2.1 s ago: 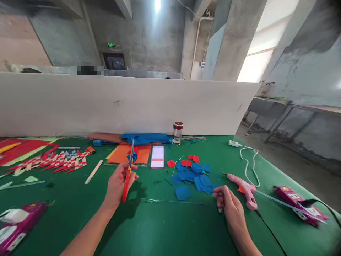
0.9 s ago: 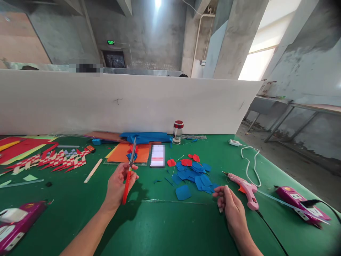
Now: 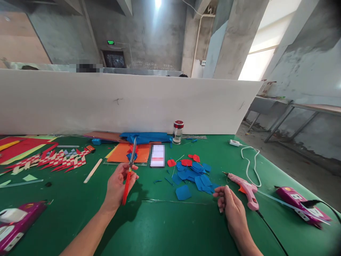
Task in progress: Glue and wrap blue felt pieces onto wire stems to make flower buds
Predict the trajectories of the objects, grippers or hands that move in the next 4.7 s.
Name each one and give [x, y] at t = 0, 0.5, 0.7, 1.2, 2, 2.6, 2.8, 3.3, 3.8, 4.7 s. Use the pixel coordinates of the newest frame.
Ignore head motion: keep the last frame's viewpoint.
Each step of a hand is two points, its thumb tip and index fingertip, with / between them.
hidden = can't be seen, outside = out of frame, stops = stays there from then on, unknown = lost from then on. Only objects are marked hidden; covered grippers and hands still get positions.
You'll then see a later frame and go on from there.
scissors with red and yellow handles: [130, 169] [130, 170] [130, 170] [130, 169] [130, 170] [129, 169] [128, 170] [129, 170] [133, 171] [112, 194]
long thin wire stem: [181, 203] [181, 203] [181, 203] [181, 203] [181, 203] [181, 203] [181, 203] [162, 210] [171, 213] [209, 223]
left hand: [137, 173]/[133, 168] [138, 174]/[133, 169] [137, 174]/[133, 169] [137, 173]/[133, 168] [137, 174]/[133, 168] [137, 173]/[131, 167] [137, 173]/[131, 168] [136, 173]/[131, 167] [137, 175]/[135, 169] [108, 197]/[103, 191]
right hand: [225, 186]/[216, 191] [225, 186]/[215, 191] [225, 185]/[215, 191] [225, 186]/[215, 191] [224, 185]/[215, 190] [190, 196]/[187, 196] [181, 203]/[178, 206] [188, 199]/[184, 200] [192, 201]/[189, 202] [222, 223]/[218, 227]

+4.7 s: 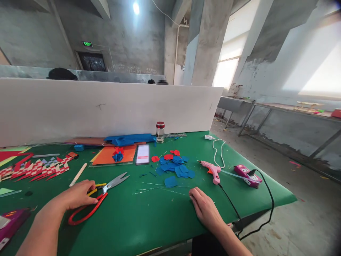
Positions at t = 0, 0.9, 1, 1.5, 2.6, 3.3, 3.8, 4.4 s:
long thin wire stem: [176, 192] [199, 184] [199, 183] [199, 185] hidden hidden hidden hidden
left hand: [96, 197]/[90, 193] [167, 165]/[165, 159] [168, 165]/[168, 159] [166, 172]/[176, 164] [168, 214]/[173, 217] [143, 195]/[146, 193] [156, 183]/[157, 189] [156, 185]/[158, 189]
right hand: [192, 197]/[190, 201] [201, 189]/[199, 193] [201, 189]/[199, 193] [201, 190]/[199, 193] [182, 217]/[178, 221] [201, 204]/[198, 208] [201, 179]/[196, 179] [175, 188]/[172, 189]

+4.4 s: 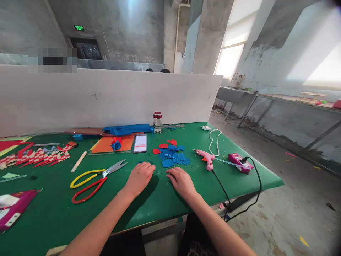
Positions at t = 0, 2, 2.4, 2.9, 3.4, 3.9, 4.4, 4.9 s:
scissors with red and yellow handles: [100, 177] [137, 214] [138, 210] [139, 208] [141, 205] [142, 203] [106, 199] [79, 196]
long thin wire stem: hidden [141, 176] [143, 177] [141, 175] [141, 175] [151, 174] [177, 184] [177, 186]
left hand: [152, 171]/[153, 175] [135, 227]/[141, 210] [137, 224]/[147, 196] [140, 218]/[147, 198] [140, 218]/[145, 205] [145, 199]/[134, 224] unknown
right hand: [170, 173]/[166, 175] [152, 188]/[153, 191] [155, 189]/[154, 189] [153, 190]/[152, 190] [154, 188]/[153, 188] [155, 186]/[151, 186] [167, 173]/[170, 175] [164, 169]/[166, 171]

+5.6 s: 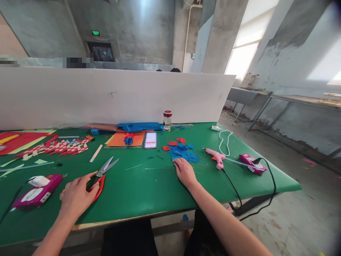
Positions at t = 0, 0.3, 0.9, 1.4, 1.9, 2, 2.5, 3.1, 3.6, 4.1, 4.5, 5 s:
long thin wire stem: [189, 169] [189, 176] [188, 162] [187, 154] [185, 150] [191, 151] [194, 155] [204, 166] [207, 164] [200, 161] stops
blue felt square: [177, 159] [177, 159] [177, 159] [177, 159] [177, 159] [177, 159] [177, 159] [177, 159] [177, 159] [169, 170] stops
bunch of blue felt pieces: [183, 152] [183, 152] [183, 152] [183, 152] [183, 152] [183, 152] [183, 152] [183, 152] [185, 154] [180, 159] [173, 157] [170, 155]
left hand: [95, 181]/[93, 174] [95, 179]/[93, 175] [139, 165]/[141, 168] [144, 155]/[146, 158] [149, 151]/[153, 148] [151, 150]/[154, 148] [154, 154]/[154, 158] [158, 161]/[161, 162] [186, 143]/[185, 142] [178, 151]/[182, 153] [159, 157]/[163, 157] [160, 156]/[159, 160]
right hand: [176, 164]/[172, 164] [176, 165]/[173, 165] [169, 166]/[166, 167] [167, 167]/[166, 169] [186, 148]/[183, 148] [193, 150]/[191, 151] [193, 160]/[192, 161] [201, 155]/[197, 151] [193, 154]/[194, 151] [197, 156]/[195, 154] [187, 159]/[187, 158] [170, 161]/[168, 163]

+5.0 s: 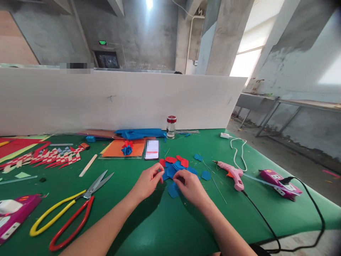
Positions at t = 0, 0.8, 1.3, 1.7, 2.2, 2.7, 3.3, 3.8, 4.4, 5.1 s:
pink hot glue gun: [233, 173] [233, 173] [233, 173] [233, 173] [233, 170] [204, 177] [204, 178] [224, 182] [225, 184] [223, 185]
short thin wire stem: [174, 189] [174, 189] [174, 189] [174, 189] [174, 189] [174, 189] [163, 197] [162, 197] [161, 193] [161, 193]
left hand: [164, 172]/[164, 176] [160, 171]/[158, 175] [163, 173]/[160, 176] [163, 171]/[160, 175] [146, 176]/[145, 178] [135, 182]/[137, 184] [158, 191]/[160, 189] [154, 193]/[157, 192] [170, 204]/[174, 198] [173, 206]/[175, 197]
right hand: [177, 178]/[175, 180] [190, 174]/[187, 176] [176, 190]/[176, 189] [188, 171]/[188, 173] [232, 172]/[239, 183] [209, 191]/[206, 186] [218, 201]/[205, 188] [238, 205]/[222, 190] stops

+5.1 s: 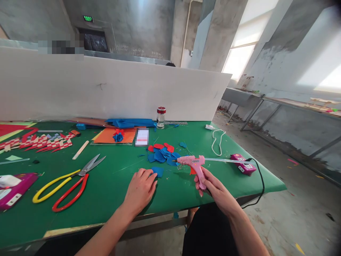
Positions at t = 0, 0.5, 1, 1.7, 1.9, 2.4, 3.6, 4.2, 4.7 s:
pink hot glue gun: [194, 164] [204, 160] [197, 136] [205, 142] [206, 142] [207, 143] [192, 151] stops
blue felt square: [158, 172] [165, 176] stops
bunch of blue felt pieces: [163, 156] [163, 156] [163, 156] [163, 156] [163, 156] [175, 156] [170, 156] stops
left hand: [155, 181]/[158, 175] [166, 193]/[170, 182] [162, 150]/[165, 152] [180, 155]/[180, 157] [185, 159]/[184, 160] [173, 157]/[174, 161] [164, 166]/[166, 167] [164, 164]/[166, 164] [168, 161]/[165, 163]
right hand: [202, 176]/[195, 168] [210, 167]/[205, 165] [200, 140]/[195, 141] [207, 145]/[201, 149] [209, 145]/[203, 149] [209, 147]/[203, 150] [197, 154]/[191, 157] stops

